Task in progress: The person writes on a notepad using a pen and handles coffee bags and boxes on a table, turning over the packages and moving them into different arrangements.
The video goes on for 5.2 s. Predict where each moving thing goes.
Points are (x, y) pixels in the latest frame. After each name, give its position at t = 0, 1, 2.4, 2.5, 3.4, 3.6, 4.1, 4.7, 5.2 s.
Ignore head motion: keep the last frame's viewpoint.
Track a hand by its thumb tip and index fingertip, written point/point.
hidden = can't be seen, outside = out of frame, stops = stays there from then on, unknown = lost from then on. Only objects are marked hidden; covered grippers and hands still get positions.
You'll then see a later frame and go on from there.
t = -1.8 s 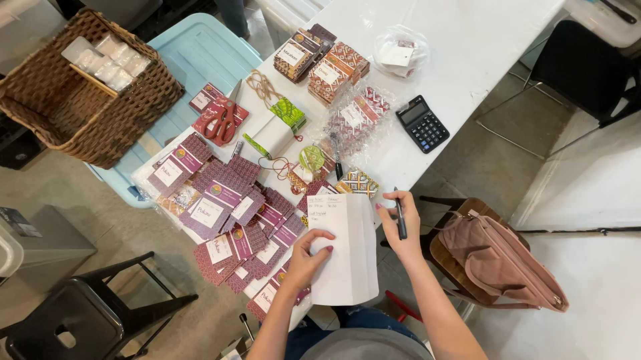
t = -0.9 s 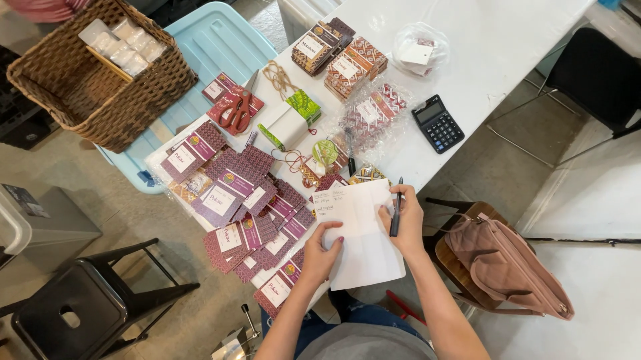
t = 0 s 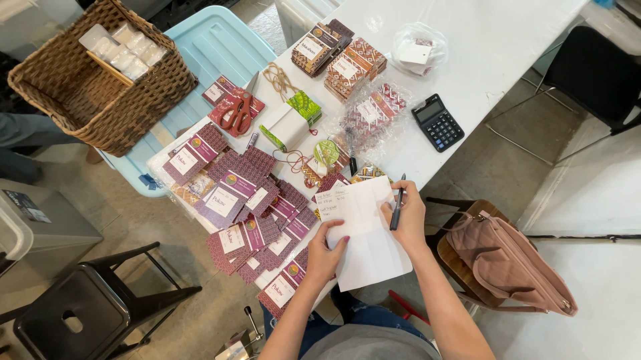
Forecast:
black pen: (398, 205) (394, 206) (368, 199) (365, 200) (367, 201) (365, 201) (370, 200) (377, 196) (377, 197)
right hand: (388, 206)/(393, 188) (388, 207)/(393, 190) (344, 184)/(353, 202) (344, 184)/(352, 201) (348, 184)/(355, 203) (349, 184)/(355, 203) (351, 183)/(357, 203) (355, 180)/(358, 199) (355, 179)/(357, 200)

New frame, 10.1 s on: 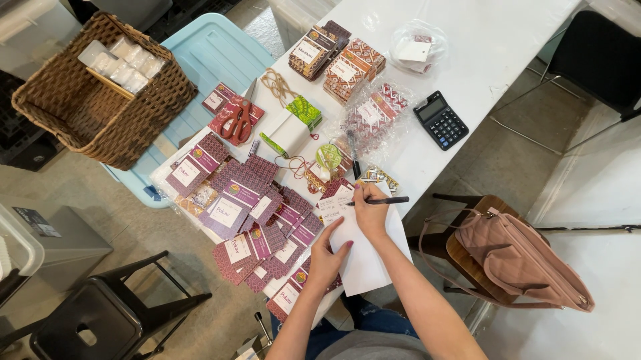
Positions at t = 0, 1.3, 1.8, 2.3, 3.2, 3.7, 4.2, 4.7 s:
white note paper: (364, 239) (358, 212) (357, 214) (356, 213) (346, 213) stops
black pen: (381, 201) (362, 202) (354, 195) (353, 194) (346, 203) stops
bunch of purple Pukaw coffee labels: (231, 203) (231, 203) (231, 203) (231, 203) (228, 199) (230, 199) (225, 202) (191, 192)
left hand: (350, 246)/(342, 218) (333, 207)/(333, 190) (322, 203)/(315, 188) (296, 219)/(298, 204) (217, 195)/(221, 189) (219, 201)/(223, 191) (212, 203)/(220, 189) (177, 196)/(185, 187)
right hand: (358, 186)/(361, 203) (361, 211)/(365, 206) (352, 205)/(360, 197) (345, 202)/(361, 193) (255, 211)/(255, 203) (256, 208)/(258, 203) (264, 212)/(268, 207) (264, 211)/(275, 210)

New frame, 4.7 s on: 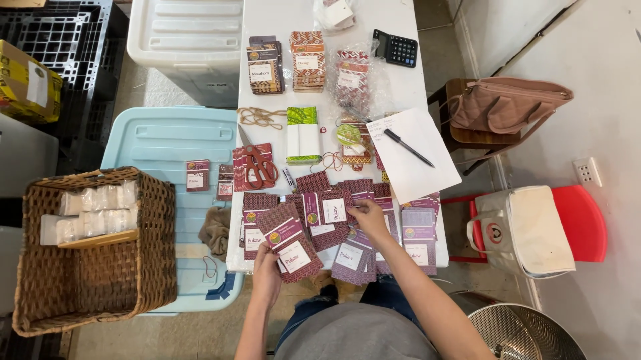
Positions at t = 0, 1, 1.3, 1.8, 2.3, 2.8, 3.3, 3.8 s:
bunch of purple Pukaw coffee labels: (288, 243) (282, 243) (303, 232) (268, 257) (282, 259) (306, 246) (329, 206) (329, 204)
left hand: (278, 256)/(278, 245) (279, 250)/(269, 232) (288, 243)/(284, 230) (271, 260)/(260, 251) (283, 260)/(272, 252) (318, 244)/(305, 230) (336, 211)/(325, 194) (334, 211)/(329, 200)
right hand: (348, 209)/(352, 203) (356, 218)/(358, 209) (341, 247)/(334, 242) (321, 261)/(321, 215) (339, 237)/(325, 220) (326, 287)/(312, 265) (339, 224)/(345, 182) (343, 223)/(336, 191)

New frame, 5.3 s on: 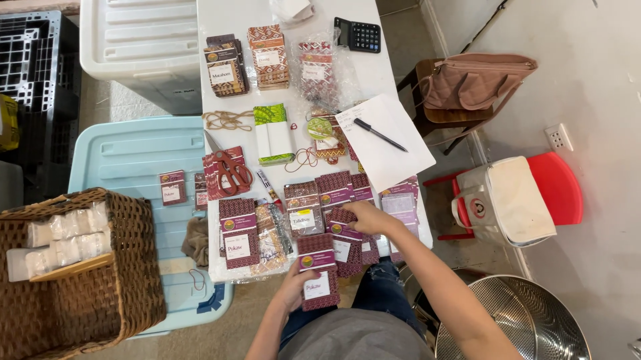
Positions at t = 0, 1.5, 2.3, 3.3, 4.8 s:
bunch of purple Pukaw coffee labels: (317, 271) (294, 249) (299, 255) (310, 265) (295, 262)
left hand: (319, 278)/(315, 258) (299, 252)/(295, 243) (301, 256)/(300, 251) (314, 264)/(311, 254) (291, 261)/(287, 250)
right hand: (349, 228)/(341, 207) (336, 211)/(333, 203) (352, 219)/(360, 203) (375, 232)/(347, 212) (344, 287)/(338, 243)

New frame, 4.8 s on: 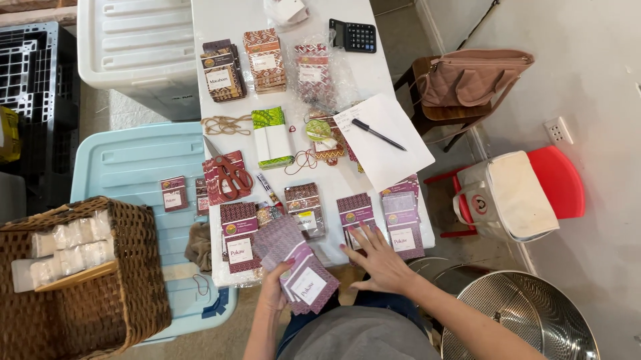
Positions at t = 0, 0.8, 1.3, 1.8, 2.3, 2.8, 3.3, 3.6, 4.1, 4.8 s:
bunch of purple Pukaw coffee labels: (297, 265) (308, 262) (325, 260) (370, 234) (365, 241) (361, 248) (361, 249) (360, 243) (364, 242) (393, 205)
left hand: (294, 264)/(289, 253) (307, 260)/(303, 254) (328, 256)/(322, 247) (371, 242)/(359, 218) (362, 257)/(351, 215) (362, 263)/(349, 227) (354, 259)/(353, 235) (363, 256)/(353, 234) (370, 255)/(359, 237) (390, 217)/(383, 193)
right hand: (347, 289)/(339, 245) (374, 239)/(359, 224) (343, 321)/(326, 283) (371, 244)/(375, 230) (373, 258)/(373, 221) (379, 243)/(368, 228) (370, 245)/(361, 237) (403, 245)/(393, 224) (424, 246)/(426, 240) (412, 232)/(410, 210)

